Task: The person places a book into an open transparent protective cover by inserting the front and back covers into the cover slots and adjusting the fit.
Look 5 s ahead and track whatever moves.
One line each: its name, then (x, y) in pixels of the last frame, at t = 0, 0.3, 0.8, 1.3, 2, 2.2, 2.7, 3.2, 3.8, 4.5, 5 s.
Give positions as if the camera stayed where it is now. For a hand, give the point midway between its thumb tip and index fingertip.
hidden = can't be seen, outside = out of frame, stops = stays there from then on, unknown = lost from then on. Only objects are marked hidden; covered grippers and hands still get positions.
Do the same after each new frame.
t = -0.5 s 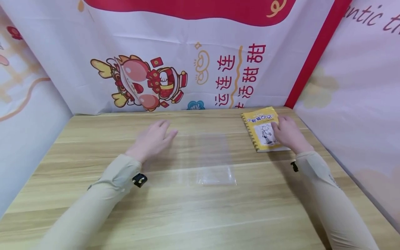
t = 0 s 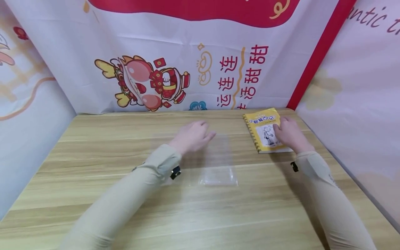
left hand: (209, 128) (223, 137) (237, 143) (245, 144) (255, 148) (258, 147) (257, 142) (259, 142) (258, 140) (260, 138) (263, 137)
right hand: (273, 120) (271, 123) (274, 127) (273, 131) (272, 134) stops

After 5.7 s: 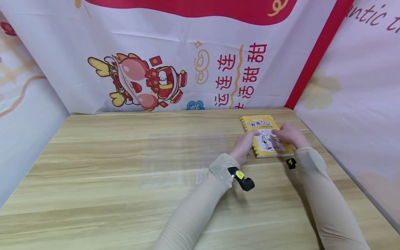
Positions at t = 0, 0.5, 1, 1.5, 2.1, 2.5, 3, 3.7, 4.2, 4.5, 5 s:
left hand: (256, 133) (253, 133) (254, 138) stops

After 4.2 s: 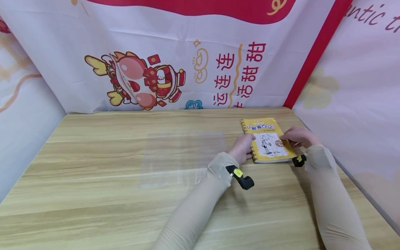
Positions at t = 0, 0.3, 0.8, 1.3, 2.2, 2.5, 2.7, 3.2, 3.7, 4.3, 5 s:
yellow paperback book: (267, 140) (268, 140) (268, 140) (265, 141) (264, 139) (263, 139) (262, 138) (262, 138) (261, 137) stops
left hand: (250, 137) (250, 137) (250, 137) (250, 140) (249, 146) (248, 146) (247, 144) (247, 142) (246, 141) stops
right hand: (277, 140) (277, 141) (278, 142) (275, 144) (273, 141) (272, 141) (271, 141) (271, 139) (271, 139) stops

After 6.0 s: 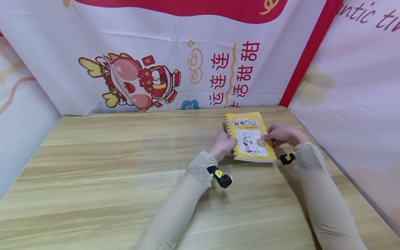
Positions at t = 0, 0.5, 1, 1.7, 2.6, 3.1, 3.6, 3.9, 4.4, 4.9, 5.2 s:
yellow paperback book: (249, 137) (246, 136) (241, 137) (237, 138) (226, 141) (217, 142) (211, 146) (210, 148) (208, 152) stops
left hand: (233, 139) (229, 139) (224, 139) (220, 140) (208, 144) (200, 147) (193, 152) (192, 155) (190, 159) (189, 161) (188, 162)
right hand: (258, 139) (255, 138) (250, 139) (246, 140) (235, 141) (227, 143) (221, 145) (219, 147) (217, 151) stops

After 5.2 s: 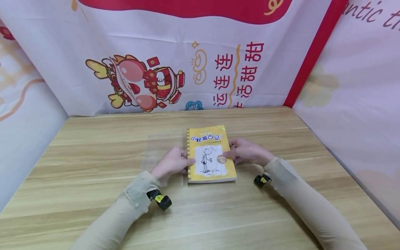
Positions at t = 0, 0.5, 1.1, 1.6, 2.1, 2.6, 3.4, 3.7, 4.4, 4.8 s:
right hand: (219, 153) (220, 154) (220, 154) (220, 156) (222, 158) (222, 157) (225, 157) (225, 154) (221, 142) (218, 142)

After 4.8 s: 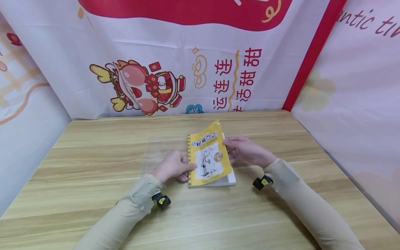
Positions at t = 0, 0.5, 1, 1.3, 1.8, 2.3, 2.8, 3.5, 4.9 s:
left hand: (189, 170) (187, 171) (187, 168) (188, 168) (177, 153) (160, 148) (164, 162) stops
right hand: (217, 144) (214, 143) (212, 144) (211, 144) (211, 144) (210, 144) (201, 139) (195, 140) (195, 140)

